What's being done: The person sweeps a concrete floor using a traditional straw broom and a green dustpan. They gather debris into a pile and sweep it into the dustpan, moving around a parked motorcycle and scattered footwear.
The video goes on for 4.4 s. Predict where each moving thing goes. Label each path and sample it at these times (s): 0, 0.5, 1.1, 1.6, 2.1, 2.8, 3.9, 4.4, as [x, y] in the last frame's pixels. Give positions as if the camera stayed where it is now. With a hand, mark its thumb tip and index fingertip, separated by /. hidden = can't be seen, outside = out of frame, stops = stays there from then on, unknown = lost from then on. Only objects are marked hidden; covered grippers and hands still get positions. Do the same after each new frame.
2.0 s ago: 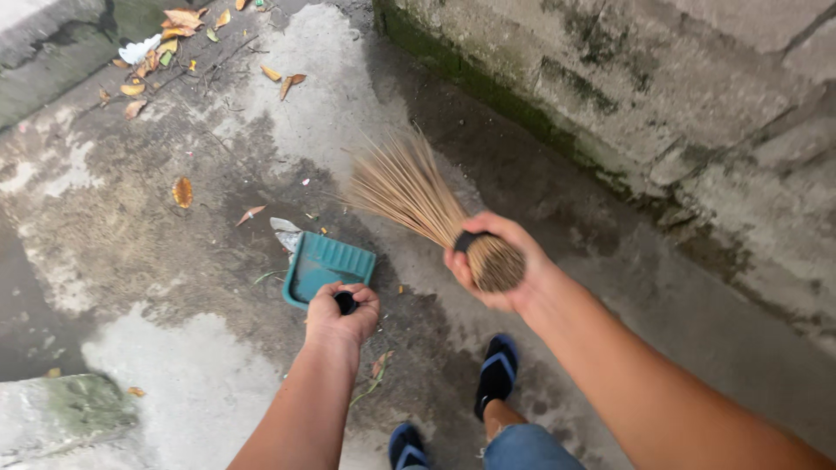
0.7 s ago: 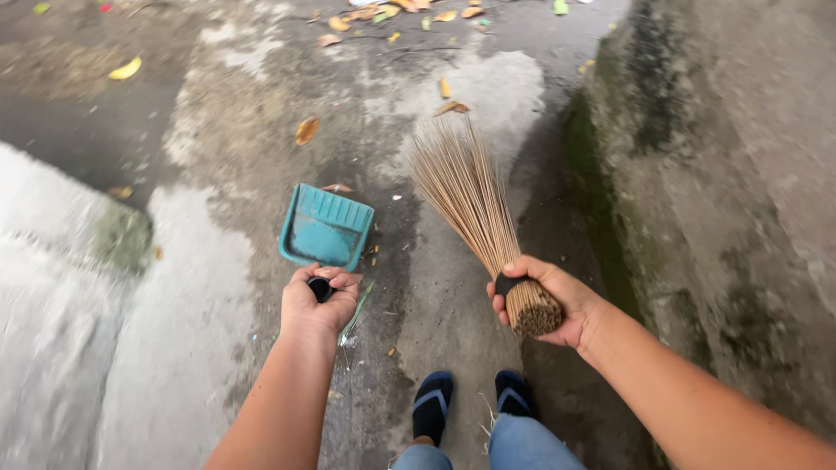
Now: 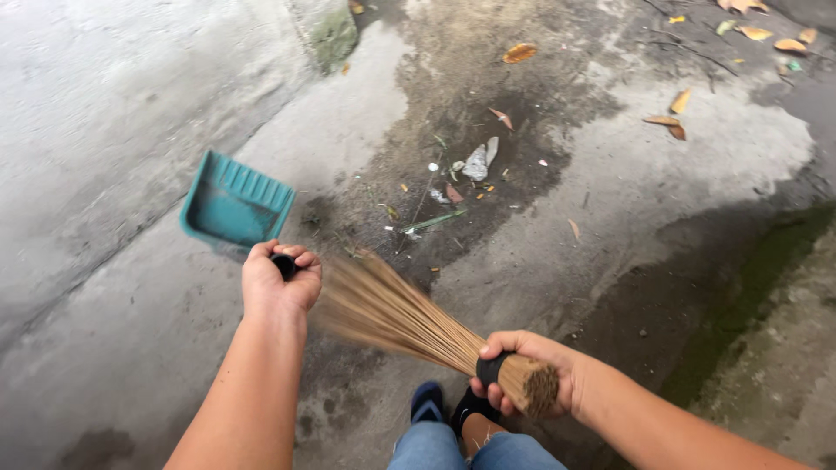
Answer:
straw broom: [438, 337] [506, 233] [427, 257] [314, 319] [344, 270] [348, 230] [453, 208] [276, 293]
green dustpan: [238, 209] [158, 309] [153, 297] [121, 317] [83, 311] [35, 332] [191, 245] [83, 343]
left hand: [274, 240]/[275, 249] [184, 325]/[183, 334] [157, 326]/[156, 335] [137, 332]/[137, 342] [85, 334]/[94, 339] [62, 346]/[69, 353] [205, 259]/[213, 265] [100, 341]/[105, 348]
right hand: [483, 350]/[471, 371] [518, 265]/[516, 273] [470, 239]/[469, 258] [344, 332]/[339, 344] [353, 263]/[357, 278] [365, 219]/[359, 243] [499, 203]/[490, 226] [300, 300]/[298, 316]

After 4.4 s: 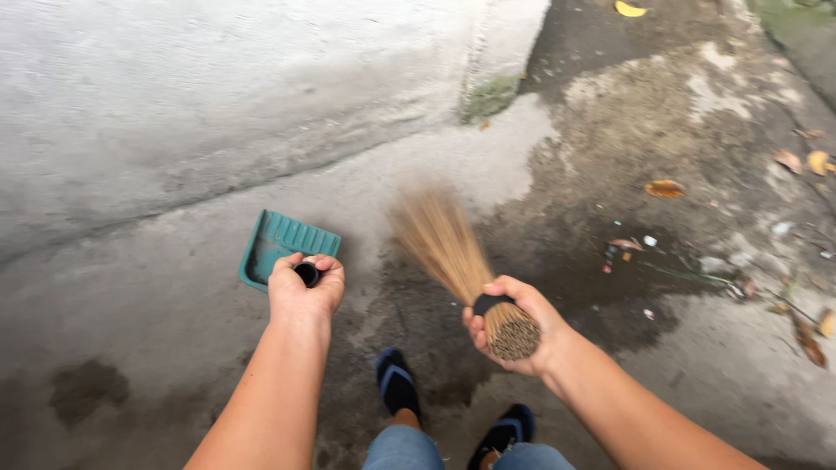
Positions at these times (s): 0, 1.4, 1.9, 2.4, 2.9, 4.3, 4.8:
straw broom: [464, 272] [493, 223] [542, 132] [643, 228] [752, 260] outside outside
green dustpan: [289, 252] [212, 279] [297, 192] [370, 178] [527, 131] [697, 109] [830, 124]
left hand: [300, 255]/[301, 262] [236, 278]/[236, 282] [301, 210]/[301, 217] [392, 186]/[391, 191] [533, 156]/[528, 161] [710, 139]/[702, 143] [828, 152]/[814, 155]
right hand: [490, 286]/[471, 299] [502, 222]/[489, 236] [617, 127]/[593, 132] [655, 242]/[630, 252] [753, 282]/[722, 292] outside outside/[825, 398]

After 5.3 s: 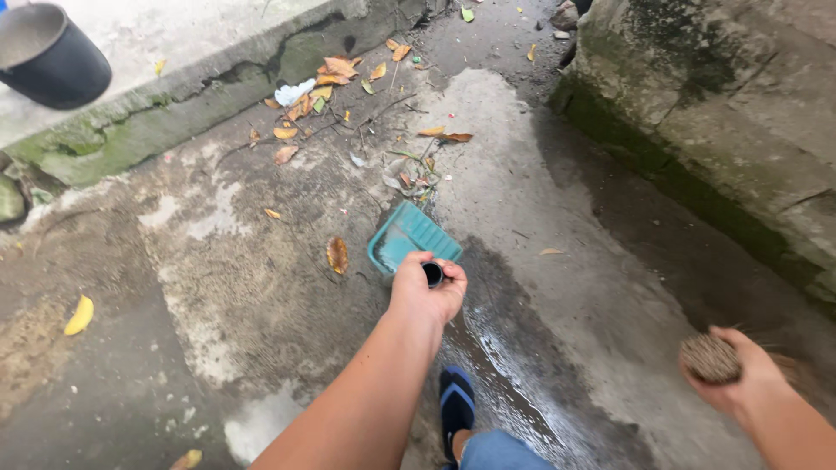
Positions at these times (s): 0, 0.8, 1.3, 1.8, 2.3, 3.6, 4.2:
straw broom: [712, 359] [641, 350] [471, 253] [577, 310] [659, 293] [636, 244] [581, 166]
green dustpan: [411, 243] [395, 187] [364, 155] [422, 159] [437, 155] [505, 106] [496, 108]
left hand: [430, 253]/[430, 262] [395, 198]/[394, 203] [384, 161]/[384, 168] [416, 168]/[414, 173] [442, 161]/[440, 165] [509, 115]/[506, 119] [492, 113]/[491, 115]
right hand: [717, 331]/[707, 344] [623, 330]/[618, 339] [486, 288]/[492, 300] [566, 292]/[559, 305] [654, 319]/[651, 333] [658, 281]/[633, 303] [551, 175]/[549, 191]

